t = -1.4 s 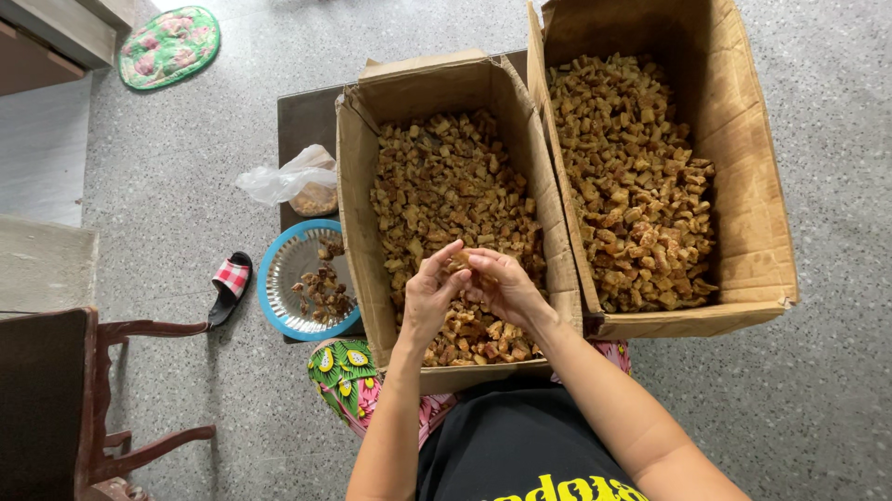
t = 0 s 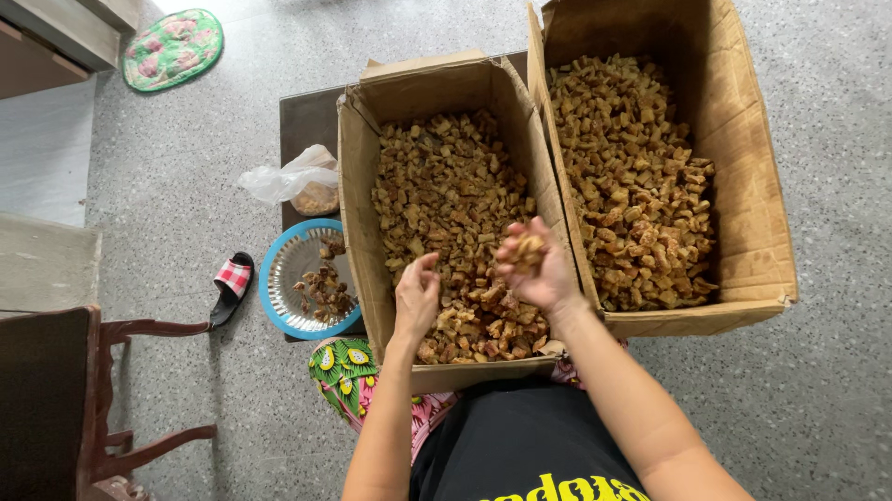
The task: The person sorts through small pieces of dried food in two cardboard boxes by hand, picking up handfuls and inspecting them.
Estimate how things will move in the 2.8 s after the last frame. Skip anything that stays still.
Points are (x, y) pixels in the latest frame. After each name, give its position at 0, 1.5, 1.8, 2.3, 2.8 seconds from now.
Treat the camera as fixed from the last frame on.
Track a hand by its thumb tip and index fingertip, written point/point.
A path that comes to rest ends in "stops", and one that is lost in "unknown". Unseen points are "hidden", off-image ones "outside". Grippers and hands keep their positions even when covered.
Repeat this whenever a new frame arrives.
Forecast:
handful of brown dried food pieces: (527, 253) (486, 264) (482, 264) (479, 266) (486, 259)
left hand: (436, 276)/(438, 255) (443, 255)/(446, 236) (453, 246)/(468, 231) (433, 240)/(461, 228) (487, 276)/(489, 259)
right hand: (537, 214)/(516, 232) (503, 234)/(476, 236) stops

